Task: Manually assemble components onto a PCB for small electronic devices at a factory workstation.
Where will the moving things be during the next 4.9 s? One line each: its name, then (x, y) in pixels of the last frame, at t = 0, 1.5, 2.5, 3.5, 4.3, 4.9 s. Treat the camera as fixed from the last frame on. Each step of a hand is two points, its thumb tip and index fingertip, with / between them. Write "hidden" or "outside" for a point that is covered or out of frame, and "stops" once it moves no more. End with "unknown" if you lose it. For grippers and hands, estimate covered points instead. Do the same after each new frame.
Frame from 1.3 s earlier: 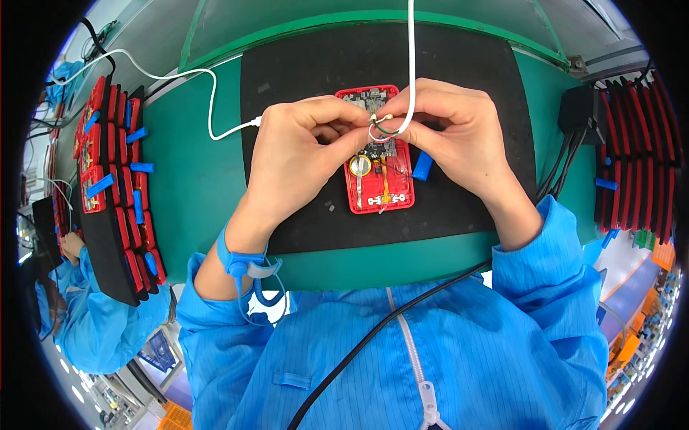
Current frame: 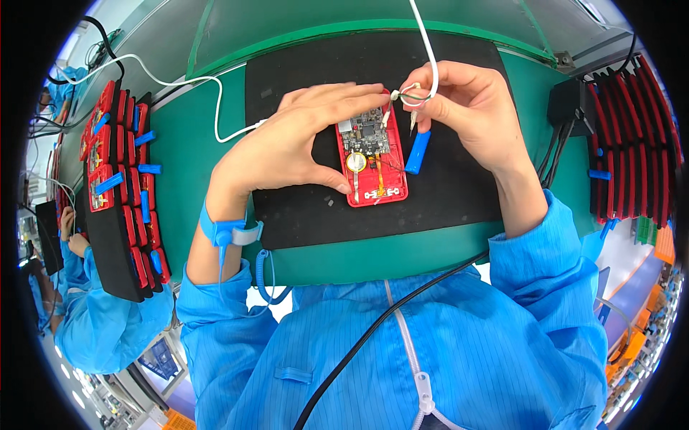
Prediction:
red device case with circuit board and blue battery: (370, 150) (371, 165) stops
test probe with white cable: (411, 99) (362, 133) (360, 146) stops
left hand: (342, 188)/(381, 103) (349, 152)/(351, 135) (354, 151)/(336, 131) (350, 156)/(337, 134) stops
right hand: (410, 97)/(397, 89) (371, 129)/(364, 120) (363, 141)/(361, 132) (366, 140)/(361, 131) (365, 143)/(365, 136) (366, 142)/(365, 136)

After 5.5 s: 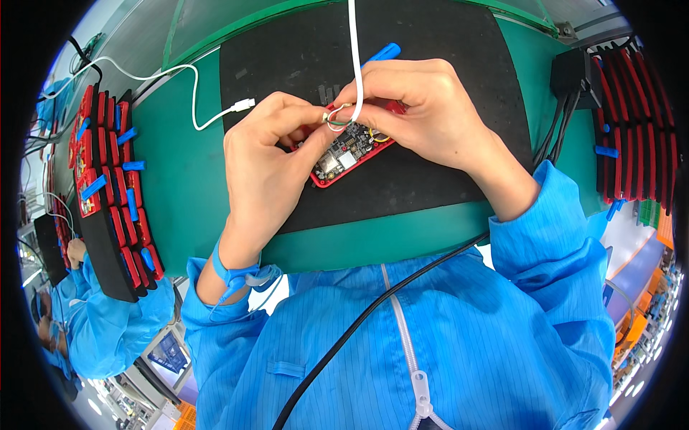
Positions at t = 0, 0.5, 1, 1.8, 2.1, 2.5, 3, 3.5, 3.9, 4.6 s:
test probe with white cable: (339, 119) (340, 119) (341, 119) (340, 120) (339, 122) (339, 122) (342, 128) (367, 105) (367, 94) (366, 96)
left hand: (333, 129)/(329, 116) (333, 131)/(333, 115) (332, 132)/(332, 116) (331, 131)/(331, 115) (327, 133)/(330, 117) (327, 134)/(330, 117) (331, 135)/(331, 120) (344, 120)/(340, 114) (348, 116)/(343, 110) (349, 113)/(338, 108)

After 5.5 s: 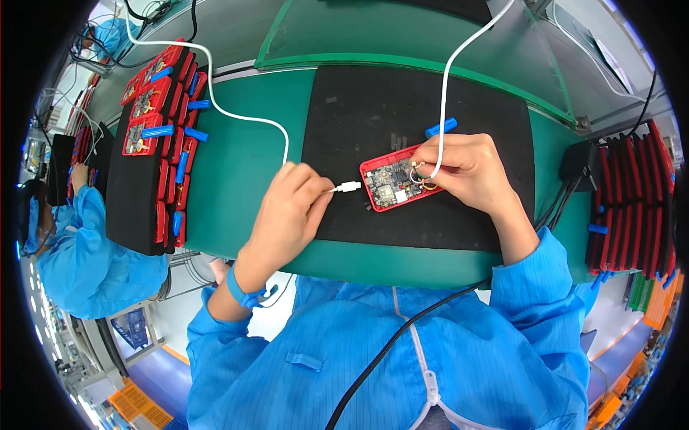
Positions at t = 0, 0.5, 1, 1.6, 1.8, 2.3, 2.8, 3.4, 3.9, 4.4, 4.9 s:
test probe with white cable: (421, 173) (423, 171) (423, 170) (423, 172) (422, 164) (403, 169) (403, 160) stops
white USB cable: (348, 187) (356, 192) (357, 184) (358, 182) (358, 175) (352, 187) (352, 180) stops
left hand: (325, 192)/(327, 183) (353, 199)/(349, 188) (353, 191)/(352, 180) (355, 189)/(354, 178) (356, 183)/(355, 172) (357, 189)/(351, 184) (356, 183)/(351, 179) (356, 184)/(350, 178) unknown
right hand: (417, 168)/(417, 161) (421, 165)/(417, 157) (421, 166)/(418, 155) (420, 167)/(416, 158) (420, 163)/(419, 154) (404, 172)/(396, 161) (404, 164)/(395, 154) stops

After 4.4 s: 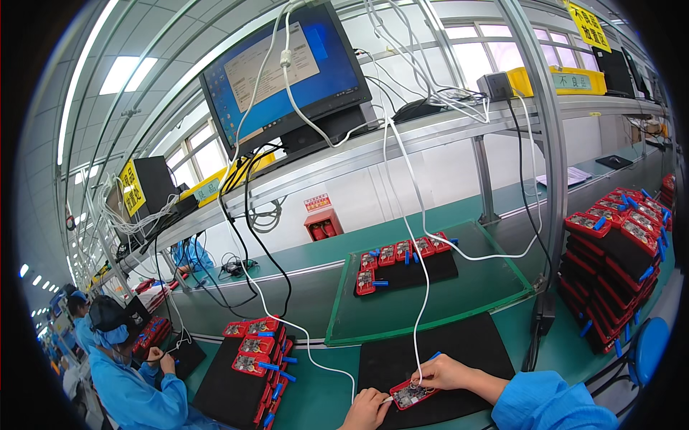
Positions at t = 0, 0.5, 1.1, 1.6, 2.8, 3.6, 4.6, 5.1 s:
test probe with white cable: (417, 383) (415, 383) (416, 385) (416, 387) (426, 372) (449, 368) (444, 361) (441, 357)
white USB cable: (388, 400) (387, 401) (386, 402) (385, 403) (388, 392) (382, 384) (345, 416) outside
left hand: (392, 401)/(388, 399) (390, 405)/(387, 399) (361, 295)/(223, 202) (145, 316)/(92, 242) (387, 395)/(389, 389) (392, 392)/(387, 373) outside/(70, 342) outside/(82, 356)
right hand: (417, 385)/(412, 381) (416, 386)/(412, 383) (421, 382)/(418, 378) (414, 390)/(410, 388) (425, 375)/(421, 369) (445, 369)/(444, 367) (440, 362)/(439, 361) (433, 354)/(431, 341)

